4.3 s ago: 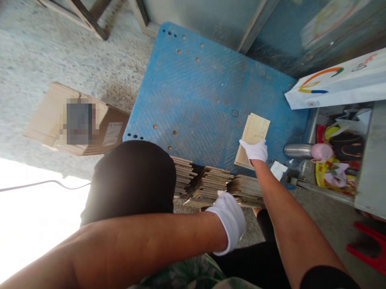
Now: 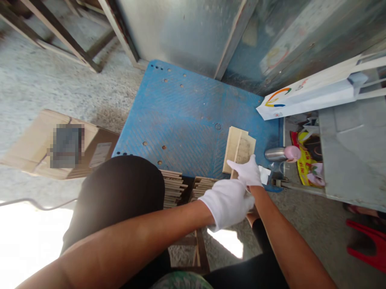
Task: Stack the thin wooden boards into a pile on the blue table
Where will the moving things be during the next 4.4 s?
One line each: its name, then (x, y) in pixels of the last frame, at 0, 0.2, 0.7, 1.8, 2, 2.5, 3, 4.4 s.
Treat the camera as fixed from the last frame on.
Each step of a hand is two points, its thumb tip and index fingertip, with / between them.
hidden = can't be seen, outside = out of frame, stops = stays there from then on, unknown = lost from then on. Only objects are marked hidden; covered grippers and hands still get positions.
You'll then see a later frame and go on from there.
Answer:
thin wooden board: (243, 158) (238, 153) (235, 148) stops
thin wooden board: hidden hidden hidden (240, 208) (240, 208) (243, 209) (268, 235) (244, 155)
left hand: (251, 208)/(243, 194) (222, 238)/(230, 221) (220, 227)/(228, 215) (218, 234)/(219, 226) (221, 234)/(219, 228) (216, 240)/(220, 230) (239, 225)/(244, 212) (250, 201)/(242, 190)
right hand: (229, 162)/(253, 155) (226, 154)/(252, 149) (223, 147)/(250, 144) (228, 207)/(258, 203) (227, 207)/(257, 203) (232, 208)/(258, 203) (255, 231)/(303, 222) (232, 159)/(253, 150)

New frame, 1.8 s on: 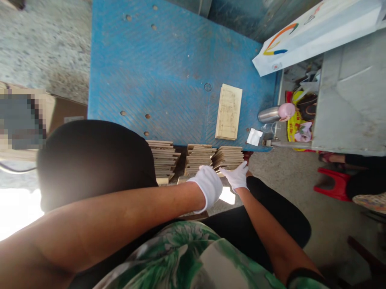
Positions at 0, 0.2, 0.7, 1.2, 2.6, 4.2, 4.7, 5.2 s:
thin wooden board: (232, 168) (232, 168) (234, 168) (256, 184) (235, 116) (228, 110) stops
left hand: (211, 190)/(212, 183) (213, 189)/(212, 185) (209, 194)/(213, 186) (230, 180)/(235, 170) (240, 158)/(233, 150) (215, 158)/(216, 157) (215, 167)/(217, 164) (215, 168)/(217, 166)
right hand: (221, 169)/(247, 162) (220, 169)/(247, 163) (224, 169)/(248, 162) (244, 183)/(287, 171) (223, 122)/(245, 111) (232, 162)/(246, 158) (220, 166)/(246, 163) (223, 167)/(242, 162)

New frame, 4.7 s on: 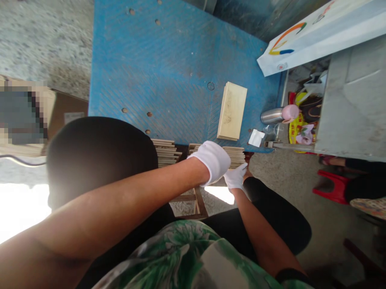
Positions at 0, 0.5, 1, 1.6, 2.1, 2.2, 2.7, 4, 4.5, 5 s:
thin wooden board: (235, 166) (236, 168) (261, 175) (264, 149) (248, 142) (247, 135) (238, 117) (232, 111) stops
left hand: (218, 168)/(219, 165) (217, 170)/(218, 167) (228, 172)/(231, 167) (252, 164)/(243, 164) unknown
right hand: (221, 167)/(247, 164) (223, 167)/(243, 163) (251, 171)/(285, 166) (258, 170)/(292, 154) (227, 166)/(254, 144) (227, 158)/(250, 139) (223, 121)/(246, 113) (246, 134)/(260, 132) (223, 167)/(249, 159) (224, 166)/(249, 159)

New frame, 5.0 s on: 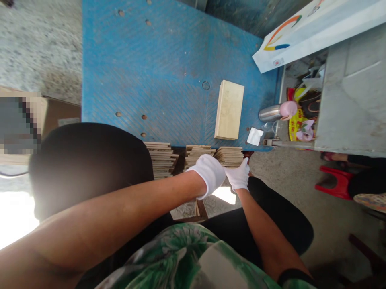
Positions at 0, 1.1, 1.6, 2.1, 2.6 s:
thin wooden board: (233, 165) (254, 169) (243, 142) (233, 119) (229, 108)
left hand: (213, 178)/(215, 176) (249, 177)/(238, 176) (249, 152)/(237, 162) (244, 150)/(235, 139) (218, 187)/(227, 169)
right hand: (223, 166)/(248, 158) (261, 179)/(306, 166) unknown

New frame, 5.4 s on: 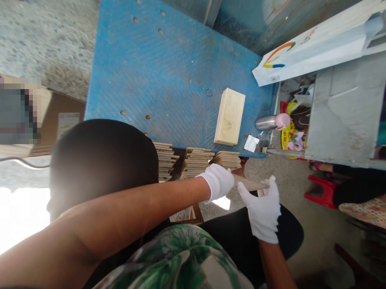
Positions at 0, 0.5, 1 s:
thin wooden board: (250, 182) (261, 180) (250, 155)
left hand: (227, 180)/(227, 174) (238, 184)/(235, 183) (252, 163)/(239, 166)
right hand: (240, 184)/(271, 176) (258, 185)/(292, 172) (226, 176)/(254, 158)

